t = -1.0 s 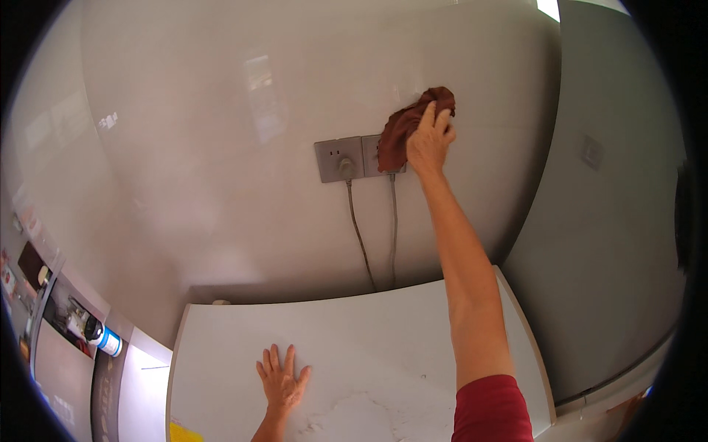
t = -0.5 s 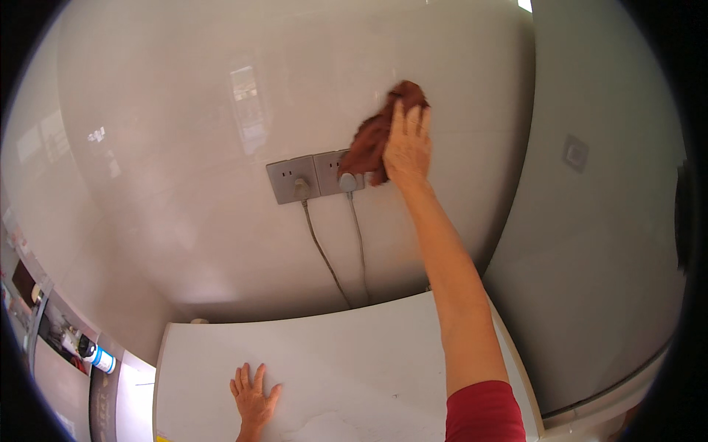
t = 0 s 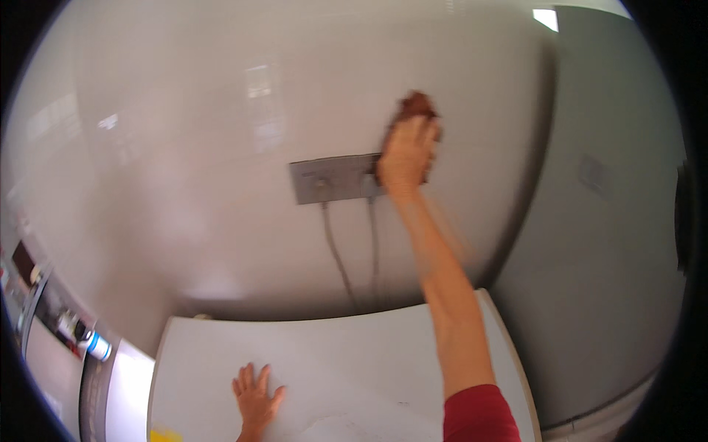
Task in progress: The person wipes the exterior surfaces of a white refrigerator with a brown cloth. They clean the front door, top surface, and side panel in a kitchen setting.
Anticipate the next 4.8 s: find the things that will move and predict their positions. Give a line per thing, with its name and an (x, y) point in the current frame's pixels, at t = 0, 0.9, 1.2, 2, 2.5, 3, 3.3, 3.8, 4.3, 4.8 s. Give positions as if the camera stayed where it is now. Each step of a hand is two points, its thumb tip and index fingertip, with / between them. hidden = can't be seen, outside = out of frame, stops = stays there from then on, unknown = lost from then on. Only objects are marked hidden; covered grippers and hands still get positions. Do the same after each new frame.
brown cloth: (410, 130) (432, 148) (342, 125) (492, 192) (456, 251) (391, 141) (476, 189) (415, 269) (408, 187) (388, 280)
right hand: (397, 137)/(405, 118) (428, 142)/(436, 133) (322, 136)/(323, 122) (487, 192)/(502, 180) (454, 241)/(463, 238) (390, 150)/(385, 121) (474, 192)/(489, 177) (420, 265)/(426, 268) (400, 199)/(415, 174) (388, 280)/(396, 280)

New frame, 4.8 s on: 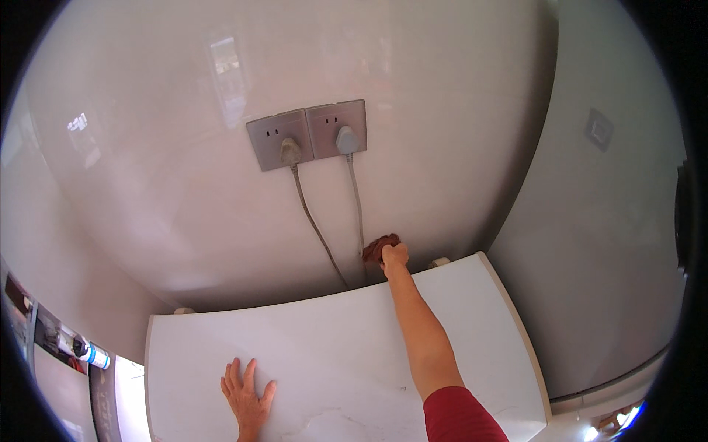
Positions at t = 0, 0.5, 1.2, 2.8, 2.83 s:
brown cloth: (381, 248) (376, 179) (410, 276) outside outside
left hand: (272, 386)/(252, 365) (271, 387)/(252, 365) (271, 383)/(252, 362) outside outside
right hand: (382, 249)/(390, 247) (377, 190)/(392, 169) (406, 283)/(416, 271) outside outside

